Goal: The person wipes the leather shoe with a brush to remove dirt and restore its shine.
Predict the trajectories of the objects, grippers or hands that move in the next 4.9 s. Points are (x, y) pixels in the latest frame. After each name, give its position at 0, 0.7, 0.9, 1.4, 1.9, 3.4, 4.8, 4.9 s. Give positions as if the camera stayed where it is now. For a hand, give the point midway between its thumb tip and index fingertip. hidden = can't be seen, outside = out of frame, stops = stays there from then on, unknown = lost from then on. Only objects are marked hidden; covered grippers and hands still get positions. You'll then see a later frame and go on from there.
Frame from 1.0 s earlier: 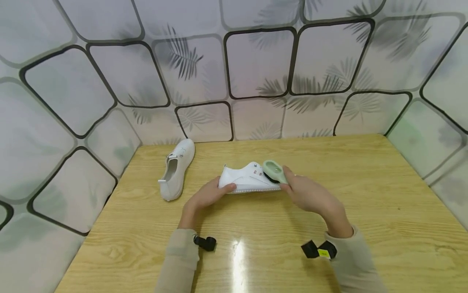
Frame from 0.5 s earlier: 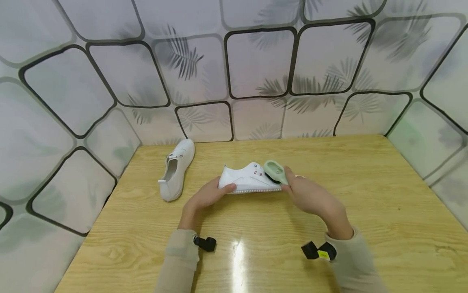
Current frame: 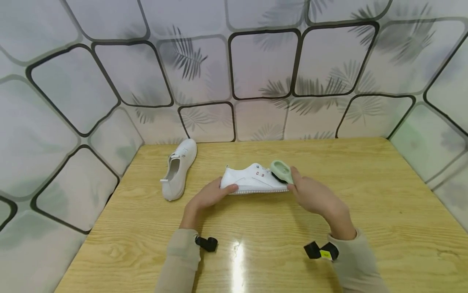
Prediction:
light green shoe brush: (283, 173) (288, 176) (291, 173) (293, 174) (294, 176) (298, 175) stops
right hand: (290, 176) (295, 178) (298, 175) (302, 176) (302, 177) (305, 175) (306, 175) (309, 173)

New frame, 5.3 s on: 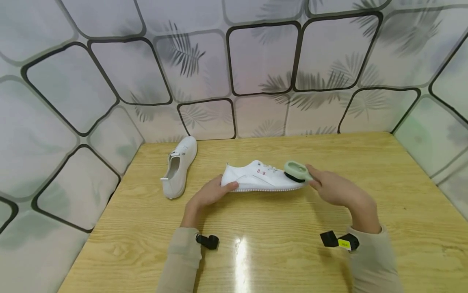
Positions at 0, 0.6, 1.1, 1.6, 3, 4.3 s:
left hand: (235, 180) (235, 180) (235, 178) (235, 178) (235, 185) (236, 190)
right hand: (306, 172) (306, 172) (304, 169) (305, 168) (306, 189) (306, 196)

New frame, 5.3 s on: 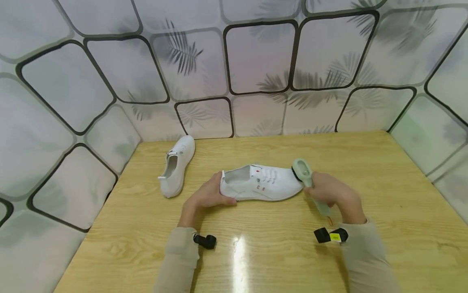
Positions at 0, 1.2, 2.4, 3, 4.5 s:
light green shoe brush: (303, 173) (298, 186) (301, 170) (303, 164) (294, 166)
right hand: (307, 192) (306, 193) (305, 185) (306, 180) (302, 182)

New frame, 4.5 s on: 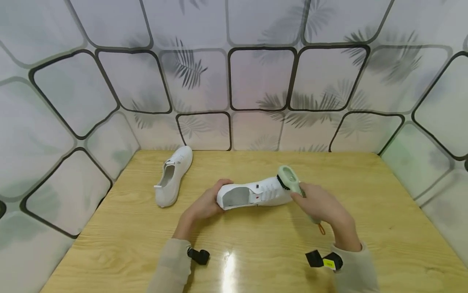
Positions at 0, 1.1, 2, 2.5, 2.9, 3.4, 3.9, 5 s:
light green shoe brush: (290, 180) (292, 186) (294, 186) (292, 191) (294, 188) (287, 188) stops
left hand: (231, 195) (229, 196) (228, 197) (226, 191) (226, 183) (227, 185) stops
right hand: (296, 196) (297, 204) (297, 205) (296, 210) (298, 207) (292, 206) stops

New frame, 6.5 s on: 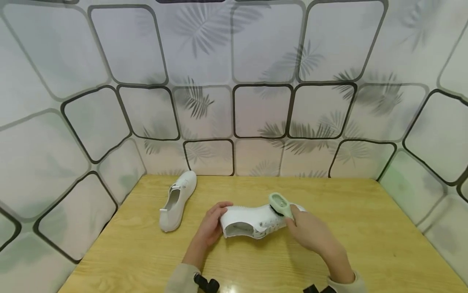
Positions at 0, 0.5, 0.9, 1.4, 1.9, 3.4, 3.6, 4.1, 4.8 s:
light green shoe brush: (281, 206) (265, 212) (279, 204) (279, 207) (271, 210) (269, 208) (259, 207) (262, 207) (251, 207)
right hand: (287, 212) (274, 217) (285, 212) (284, 214) (278, 214) (274, 214) (265, 212) (267, 212) (257, 212)

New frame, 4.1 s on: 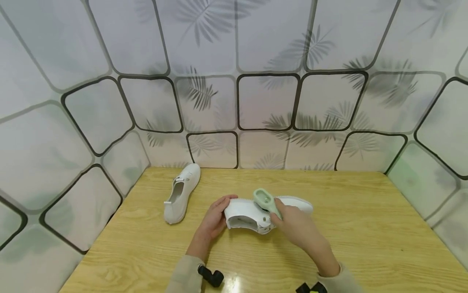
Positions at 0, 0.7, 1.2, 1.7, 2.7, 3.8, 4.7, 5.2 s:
light green shoe brush: (266, 201) (256, 202) (258, 202) (253, 206) (237, 209) (288, 199) (298, 193) (315, 202)
right hand: (271, 206) (261, 207) (263, 206) (258, 211) (246, 215) (287, 206) (310, 199) (324, 207)

